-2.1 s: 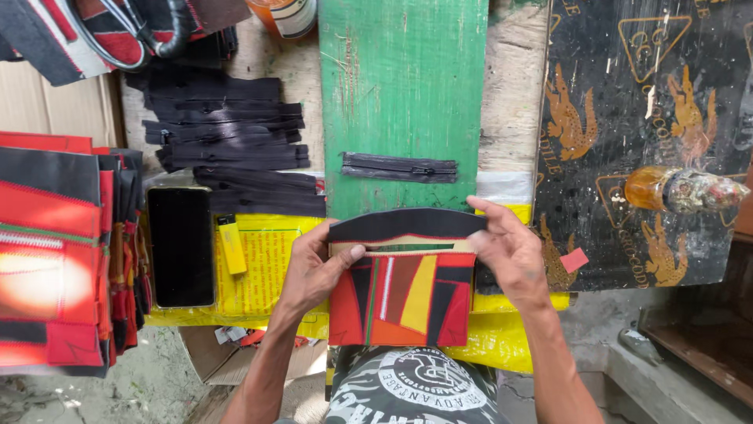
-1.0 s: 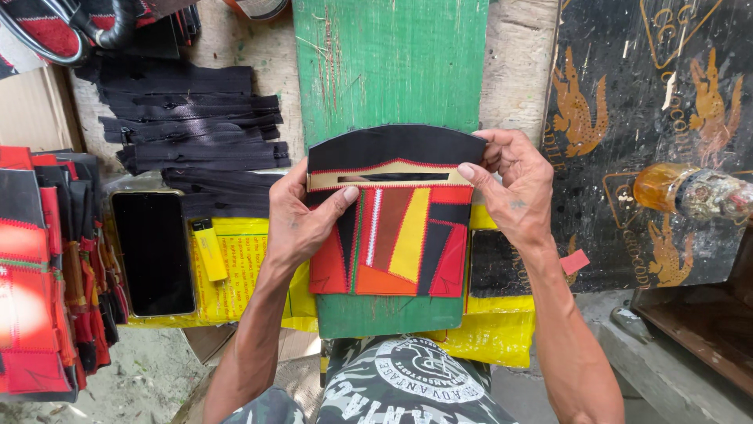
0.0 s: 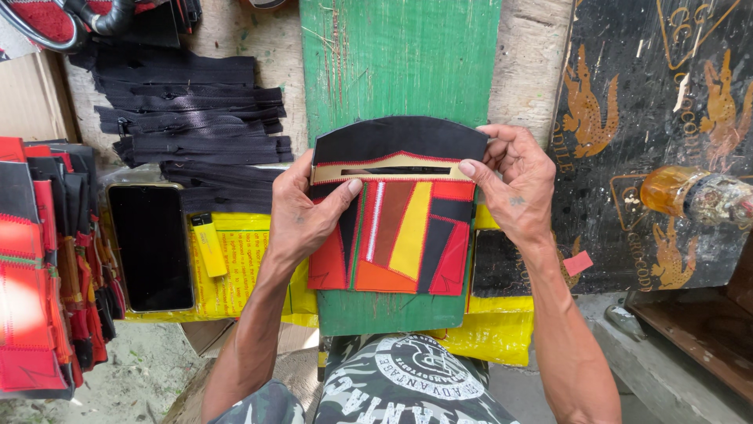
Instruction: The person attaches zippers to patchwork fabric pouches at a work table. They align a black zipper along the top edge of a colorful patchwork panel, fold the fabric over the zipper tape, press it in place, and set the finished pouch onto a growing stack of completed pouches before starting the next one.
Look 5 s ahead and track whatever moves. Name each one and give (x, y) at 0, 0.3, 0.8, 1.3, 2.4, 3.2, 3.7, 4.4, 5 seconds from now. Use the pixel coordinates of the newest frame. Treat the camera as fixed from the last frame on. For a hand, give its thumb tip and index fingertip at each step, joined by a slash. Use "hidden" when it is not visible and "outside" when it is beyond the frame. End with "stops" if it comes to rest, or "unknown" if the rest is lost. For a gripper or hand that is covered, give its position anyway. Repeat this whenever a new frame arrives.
right hand: (463, 164)/(482, 131) (462, 164)/(481, 131) (459, 164)/(484, 127) (446, 176)/(452, 167) (448, 174)/(446, 166) (446, 178)/(442, 169) (431, 177)/(431, 163) (420, 176)/(424, 162) (418, 178)/(413, 161)

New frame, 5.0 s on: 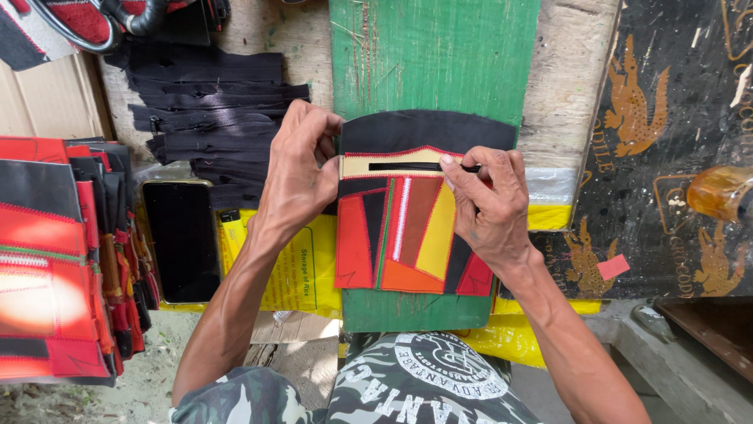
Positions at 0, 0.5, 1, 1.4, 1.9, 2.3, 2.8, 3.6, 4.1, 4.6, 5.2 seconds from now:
left hand: (346, 159)/(344, 131) (357, 157)/(344, 122) (350, 158)/(344, 122) (355, 161)/(343, 120) (352, 162)/(344, 119) (345, 161)/(344, 118) (344, 163)/(344, 116) (343, 160)/(340, 118) (352, 160)/(341, 114) (346, 156)/(341, 114) (352, 166)/(358, 153)
right hand: (447, 176)/(443, 159) (437, 176)/(445, 159) (430, 177)/(430, 158) (420, 173)/(410, 159) (423, 176)/(400, 161) (398, 173)/(393, 156) (400, 174)/(402, 146) (384, 174)/(385, 158) (383, 173)/(378, 156) stops

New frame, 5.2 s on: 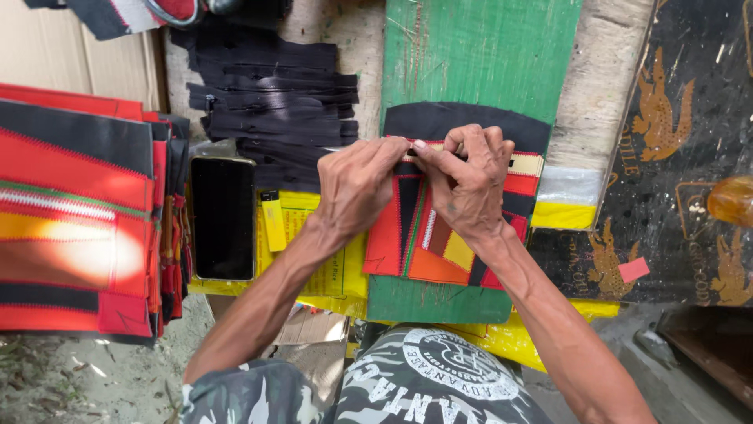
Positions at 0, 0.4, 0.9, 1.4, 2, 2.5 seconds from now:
colorful patchwork pouch panel: (454, 196) (454, 197) (452, 195) (452, 197) (455, 211) (522, 111)
black zipper: (449, 153) (451, 155) (468, 156) (458, 155) (465, 169) (494, 163)
left hand: (393, 155)/(403, 142) (414, 166)/(426, 154) (469, 169)/(482, 157) (391, 156)/(401, 149) (406, 155)/(397, 132) (388, 188)/(404, 171)
right hand: (418, 160)/(416, 149) (455, 161)/(452, 150) (511, 163)/(507, 150) (511, 167)/(520, 145) (515, 175)/(540, 136) (576, 196)/(597, 191)

